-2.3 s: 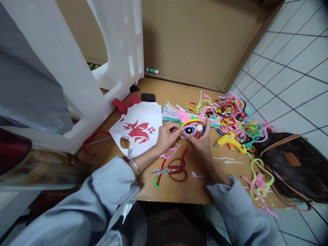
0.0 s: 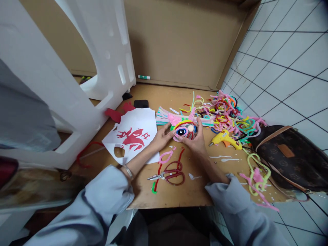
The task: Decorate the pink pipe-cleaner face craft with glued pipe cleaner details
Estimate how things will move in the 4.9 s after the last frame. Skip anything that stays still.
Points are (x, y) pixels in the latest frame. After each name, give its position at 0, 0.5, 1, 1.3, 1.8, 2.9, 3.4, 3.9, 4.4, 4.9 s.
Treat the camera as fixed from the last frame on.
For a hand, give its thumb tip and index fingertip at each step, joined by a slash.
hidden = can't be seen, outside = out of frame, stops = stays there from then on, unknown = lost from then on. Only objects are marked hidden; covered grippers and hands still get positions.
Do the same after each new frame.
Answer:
left hand: (179, 131)/(177, 130) (179, 131)/(179, 126) (180, 133)/(179, 124) (180, 133)/(178, 124) stops

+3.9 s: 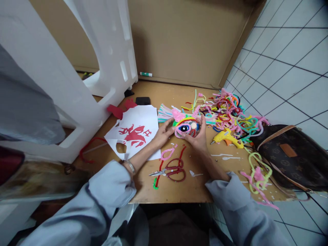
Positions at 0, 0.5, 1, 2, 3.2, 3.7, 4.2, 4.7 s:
right hand: (181, 134)/(201, 114) (182, 133)/(203, 113) (184, 135)/(199, 114) (184, 133)/(201, 113) (185, 133)/(200, 113) (191, 128)/(205, 112) (186, 136)/(183, 133) (171, 151)/(171, 153)

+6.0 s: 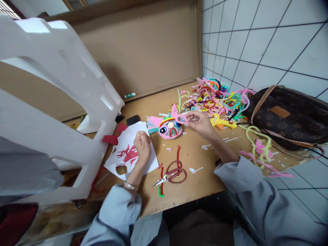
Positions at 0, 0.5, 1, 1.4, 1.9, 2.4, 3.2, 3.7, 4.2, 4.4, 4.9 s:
pink pipe-cleaner loop: (182, 119) (181, 118) (175, 146) (168, 157) (161, 155) stops
blue pipe-cleaner loop: hidden hidden hidden hidden hidden hidden hidden hidden (176, 137) (169, 145) (173, 143)
left hand: (143, 133)/(147, 139) (144, 130)/(147, 134) (145, 130)/(148, 131) (145, 129)/(150, 135) (147, 130)/(150, 134) (146, 132)/(148, 138) (148, 136)/(152, 134) (155, 138)/(158, 134) (157, 142)/(165, 145) (165, 142)/(169, 147) (173, 143)/(175, 148)
right hand: (183, 125)/(185, 121) (183, 126)/(184, 120) (181, 146)/(181, 148) (175, 152)/(177, 153) (170, 153)/(175, 149) (172, 152)/(174, 151) (203, 116)/(203, 118) (205, 116)/(204, 115) (175, 134)/(180, 133) (168, 142)/(172, 139) (172, 144)/(175, 137)

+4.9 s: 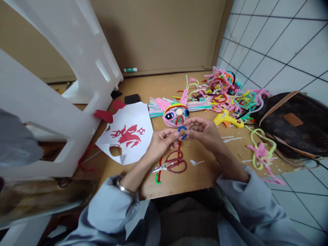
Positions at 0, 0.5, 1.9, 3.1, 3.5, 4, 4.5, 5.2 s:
pink pipe-cleaner loop: (170, 143) (170, 143) (169, 141) (180, 126) (179, 130) (177, 130) (171, 126) (169, 123)
blue pipe-cleaner loop: (182, 133) (182, 132) hidden (198, 141) stops
yellow hot glue gun: (226, 119) (226, 119) (226, 119) (226, 119) (226, 119) (221, 119) (224, 106) (216, 112)
left hand: (183, 132)/(182, 138) (185, 135)/(183, 140) (163, 120)/(163, 121) (177, 133)/(169, 126) (182, 135)/(179, 134) (182, 135)/(179, 133) (174, 130)/(172, 128) (173, 127)/(170, 128)
right hand: (182, 133)/(185, 126) (180, 131)/(185, 126) (177, 142)/(175, 144) (186, 130)/(188, 129) (190, 131)/(190, 130) (226, 122)/(226, 118) (222, 115)/(222, 116) (209, 118)/(217, 119)

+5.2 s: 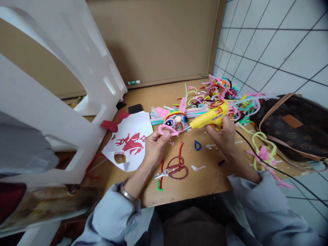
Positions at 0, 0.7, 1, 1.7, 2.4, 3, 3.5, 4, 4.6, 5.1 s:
pink pipe-cleaner loop: (168, 130) (171, 132) (170, 132) (170, 132) (178, 138) (182, 141) (182, 142) (179, 140) (177, 137) (176, 135)
yellow hot glue gun: (212, 118) (207, 121) (205, 121) (204, 122) (210, 120) (205, 123) (205, 123) (213, 119) (219, 130) (232, 130)
left hand: (171, 134)/(169, 135) (174, 135)/(173, 136) (173, 135)/(172, 137) (173, 135)/(172, 136) (182, 141)/(179, 143) (186, 144)/(184, 146) (186, 144)/(184, 146) (185, 143)/(181, 146) (182, 141)/(179, 143) (176, 135)/(176, 139)
right hand: (206, 124)/(214, 124) (204, 127)/(210, 127) (203, 127)/(210, 127) (205, 127)/(209, 128) (206, 125)/(214, 128) (204, 128)/(210, 130) (204, 128)/(208, 128) (214, 124)/(220, 118) (225, 134)/(224, 127) (189, 146)/(183, 147)

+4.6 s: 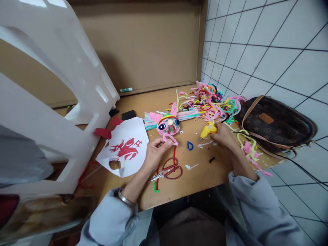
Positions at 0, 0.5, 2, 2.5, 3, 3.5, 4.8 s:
pink pipe-cleaner loop: (170, 139) (168, 136) (181, 124) (181, 126) (182, 125) (185, 113) (174, 123)
yellow hot glue gun: (209, 130) (217, 128) stops
left hand: (174, 141)/(172, 144) (168, 136)/(169, 140) (185, 129)/(181, 133) (182, 131)/(180, 133) (182, 131)/(181, 131) (179, 128)/(172, 112) (172, 130)/(170, 118)
right hand: (214, 133)/(213, 128) (181, 145)/(175, 147) (184, 126)/(186, 135) (189, 133)/(187, 133) (184, 126)/(182, 130) (186, 115)/(185, 117) (176, 125)/(172, 122)

